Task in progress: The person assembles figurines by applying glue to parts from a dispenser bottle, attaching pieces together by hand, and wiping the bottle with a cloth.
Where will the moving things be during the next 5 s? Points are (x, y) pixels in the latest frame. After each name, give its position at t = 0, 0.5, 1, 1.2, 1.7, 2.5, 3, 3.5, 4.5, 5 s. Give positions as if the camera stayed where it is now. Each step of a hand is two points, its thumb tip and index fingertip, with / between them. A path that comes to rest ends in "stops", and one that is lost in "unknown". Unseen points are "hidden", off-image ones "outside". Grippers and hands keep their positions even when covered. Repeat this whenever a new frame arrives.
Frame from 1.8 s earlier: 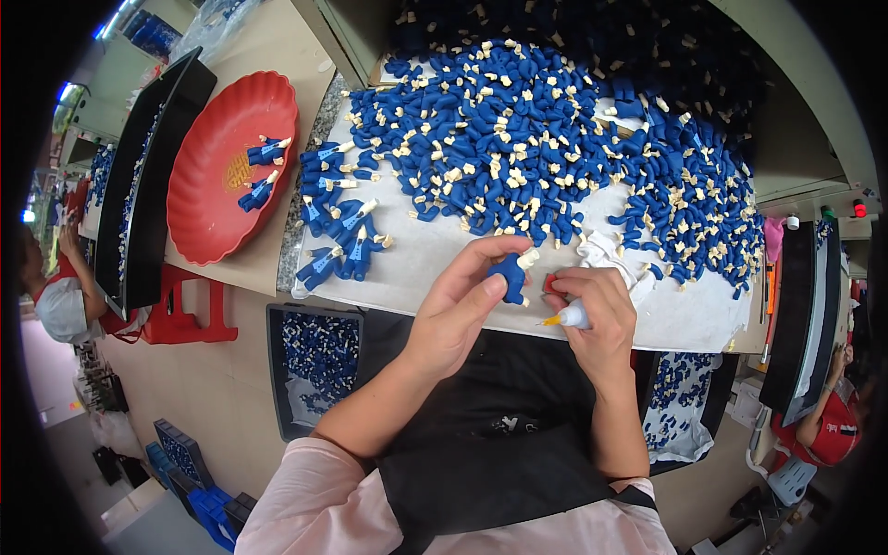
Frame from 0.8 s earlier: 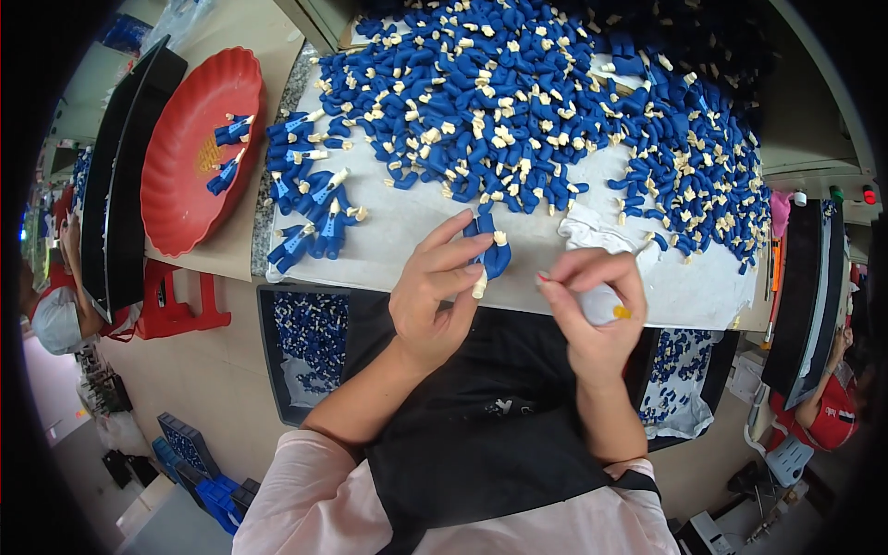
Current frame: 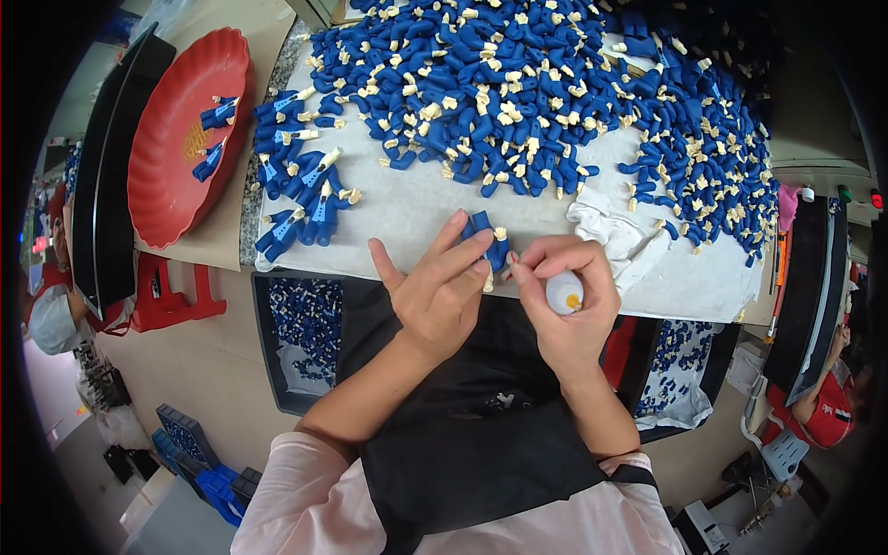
blue suited figurine body: (487, 246) (488, 245) (488, 244) (488, 243) (488, 241) (491, 243) (488, 242) (488, 242) (542, 273) (543, 274)
glue bottle with yellow nozzle: (565, 293) (563, 296) (561, 290) (564, 294) (558, 290) (557, 303) (561, 288) (554, 290) (585, 341) (591, 327)
right hand: (512, 273)/(535, 266) (512, 271)/(537, 273) (515, 273)/(537, 269) (510, 281)/(532, 275) (512, 272)/(532, 272) (511, 284)/(531, 282) (514, 264)/(538, 265) (516, 270)/(535, 271) (535, 299)/(558, 285) (538, 294)/(559, 289)

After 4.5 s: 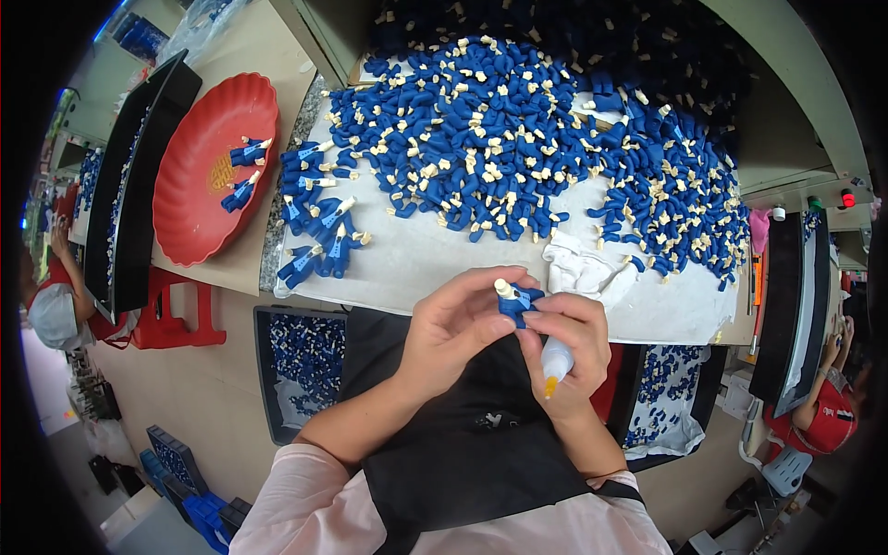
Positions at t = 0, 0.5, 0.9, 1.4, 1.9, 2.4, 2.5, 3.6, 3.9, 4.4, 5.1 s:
blue suited figurine body: (518, 302) (519, 305) (523, 306) (528, 304) (526, 300) (523, 305) (524, 306) (519, 323) (521, 333) stops
glue bottle with yellow nozzle: (556, 359) (563, 349) (563, 347) (567, 343) (562, 375) (564, 366) (563, 364) (637, 386) (596, 402) stops
left hand: (504, 318)/(518, 272) (505, 300)/(528, 273) (503, 294)/(537, 277) (529, 331)/(543, 271) (499, 292)/(537, 258) (502, 304)/(531, 266) (503, 304)/(532, 264) (505, 303)/(534, 281) (512, 312)/(541, 292) stops
right hand: (514, 327)/(530, 311) (517, 323)/(533, 317) (518, 321)/(535, 315) (524, 320)/(542, 313) (515, 342)/(540, 326) (518, 335)/(540, 322) (518, 334)/(540, 319) (597, 411)/(663, 378) (540, 425)/(618, 399) (534, 426)/(604, 395) (535, 422)/(607, 395)

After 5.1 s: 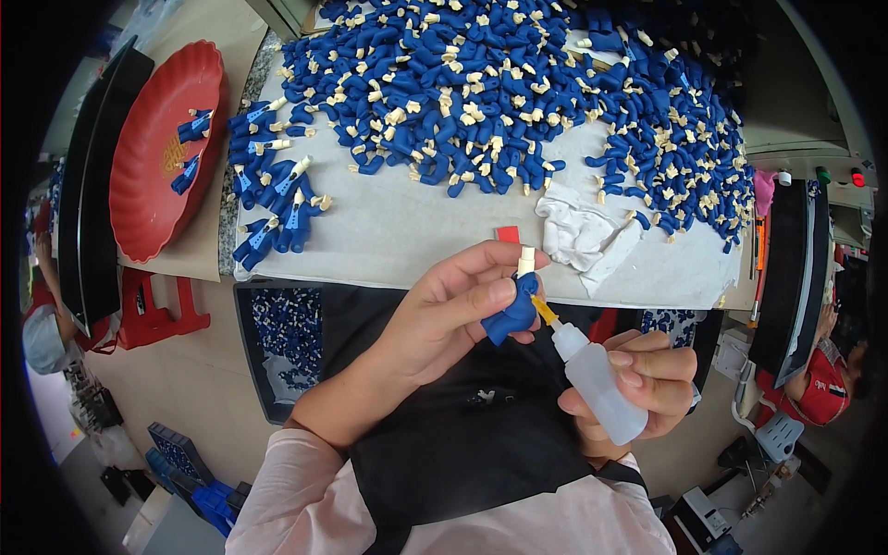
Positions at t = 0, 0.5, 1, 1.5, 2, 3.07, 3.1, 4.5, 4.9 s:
glue bottle with yellow nozzle: (599, 383) (601, 382) (601, 376) (599, 378) (597, 375) (591, 375) (591, 375) (661, 232) (684, 274)
blue figurine arm piece: (642, 219) (642, 219) (642, 219) (642, 219) (642, 219) (642, 219) (642, 219) (639, 215) (637, 247)
left hand: (508, 281)/(539, 260) (508, 281)/(537, 260) (508, 276)/(534, 255) (510, 278)/(533, 254) (510, 282)/(536, 255) (508, 277)/(525, 246) (508, 276)/(525, 246) (489, 277)/(511, 238) (507, 284)/(522, 240)
right hand: (536, 409)/(619, 379) (538, 414)/(620, 380) (536, 397)/(618, 376) (534, 398)/(620, 378) (533, 392)/(615, 378) (531, 393)/(608, 375) (530, 392)/(607, 374) (649, 224)/(665, 215) (636, 255)/(643, 237)

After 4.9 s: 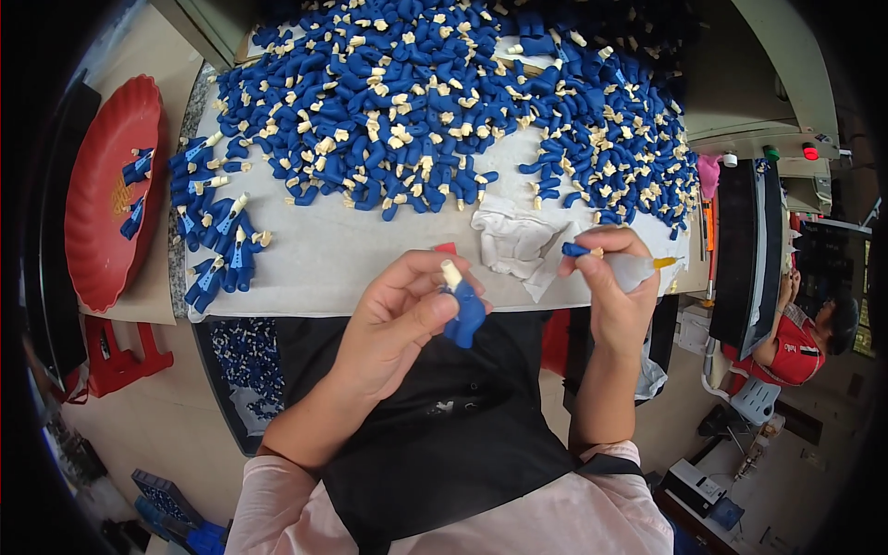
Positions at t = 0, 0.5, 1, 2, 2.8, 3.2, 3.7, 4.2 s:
blue suited figurine body: (462, 308) (482, 316) (478, 315) (485, 321) (485, 320) (479, 316) (462, 285) (486, 305)
glue bottle with yellow nozzle: (629, 271) (573, 342) (555, 346) (555, 358) (544, 348) (539, 344) (519, 353) (485, 395)
blue figurine arm piece: (577, 251) (515, 314) (503, 314) (502, 324) (498, 320) (492, 316) (487, 313) (468, 326)
left hand: (449, 303)/(461, 257) (473, 323)/(476, 287) (475, 325)/(480, 287) (477, 328)/(477, 305) (477, 329)/(476, 304) (469, 325)/(473, 301) (461, 313)/(466, 289) (441, 329)/(475, 267)
right hand: (578, 258)/(584, 239) (514, 325)/(522, 309) (508, 324)/(516, 312) (504, 337)/(511, 316) (501, 329)/(506, 323) (493, 328)/(502, 317) (473, 312)/(494, 301) (460, 342)/(472, 345)

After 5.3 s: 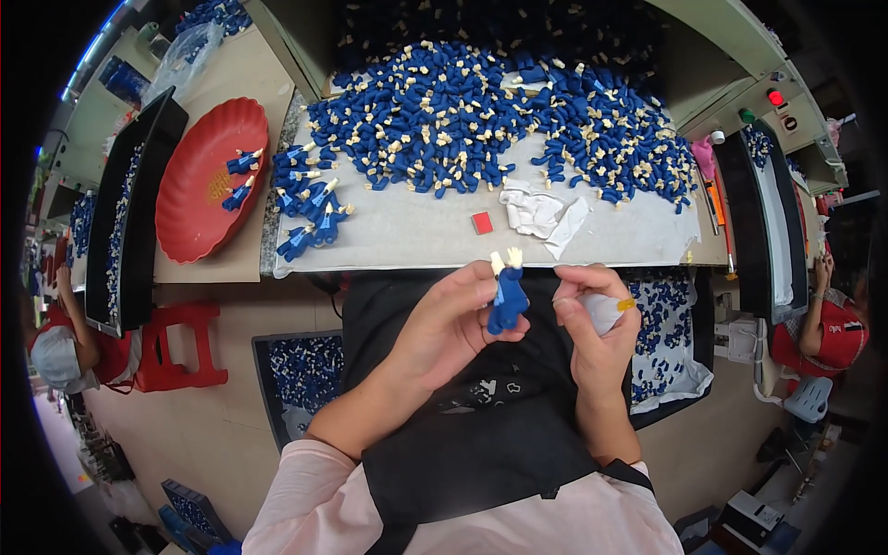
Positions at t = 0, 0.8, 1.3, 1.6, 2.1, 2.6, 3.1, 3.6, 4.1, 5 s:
blue suited figurine body: (506, 296) (529, 305) (340, 228) (362, 219) (354, 213) stops
glue bottle with yellow nozzle: (602, 312) (587, 329) (654, 290) (646, 305) (595, 277) (614, 284) (566, 262) (552, 250) (552, 256) (548, 273)
crumpled white cloth: (533, 212) (533, 212) (533, 212) (533, 212) (533, 212) (533, 212) (527, 205) (541, 201) (539, 213) (507, 148)
left hand: (486, 287)/(510, 283) (512, 314)/(520, 293) (336, 224)/(334, 204) (355, 214)/(359, 200) (375, 232)/(371, 209) (528, 207)/(531, 198) (519, 206)/(536, 177) (533, 202)/(544, 200) (523, 199)/(544, 203) (484, 131)/(494, 130)
right hand: (546, 309)/(565, 270) (541, 308)/(547, 300) (626, 276)/(634, 257) (619, 290)/(627, 272) (587, 274)/(595, 249) (614, 276)/(613, 250) (566, 253)/(561, 224) (536, 245)/(549, 218) (535, 249)/(550, 224) (536, 268)/(538, 245)

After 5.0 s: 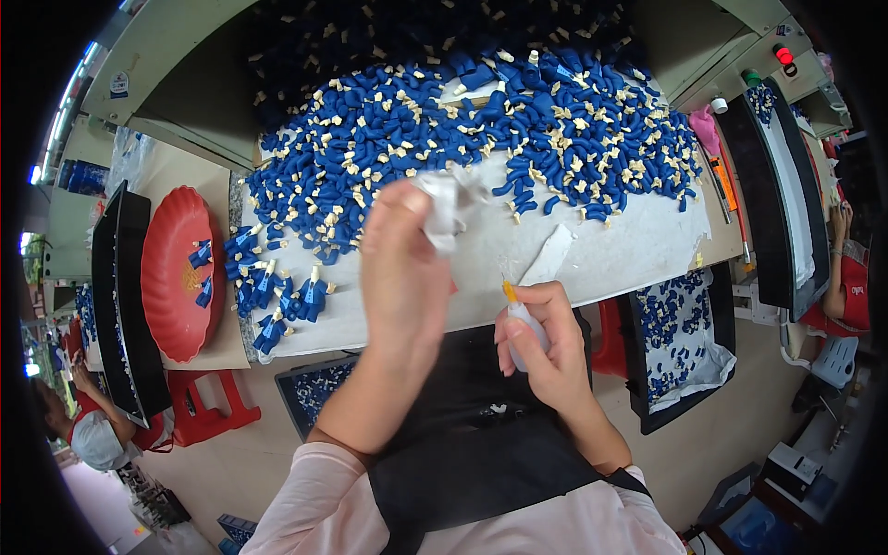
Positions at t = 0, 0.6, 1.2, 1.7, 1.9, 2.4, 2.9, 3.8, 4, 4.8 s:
glue bottle with yellow nozzle: (524, 330) (560, 335) (547, 274) (542, 334) (538, 337) (536, 355) (538, 365) (538, 366) (537, 365) (516, 329)
crumpled white cloth: (444, 204) (524, 266) (498, 259) stops
orange lighter: (726, 187) (726, 187) (726, 187) (721, 172) (729, 172) (607, 342) (587, 342) (589, 345) (589, 345) (730, 189)
left hand: (408, 196)/(424, 184) (517, 255)/(517, 243) (555, 296)/(543, 222) (566, 342)/(574, 309) (555, 345)/(564, 310) (550, 369)/(559, 332) (549, 381)/(557, 348) (549, 380)/(555, 348) (546, 380)/(554, 347) (531, 348)/(529, 288)
right hand: (510, 327)/(511, 298) (566, 318)/(552, 290) (569, 272)/(578, 238) (720, 182)/(728, 168) (727, 185)/(734, 161) (618, 332)/(592, 326) (599, 331)/(574, 342) (599, 331)/(571, 340) (597, 330)/(572, 342) (733, 199)/(737, 181)

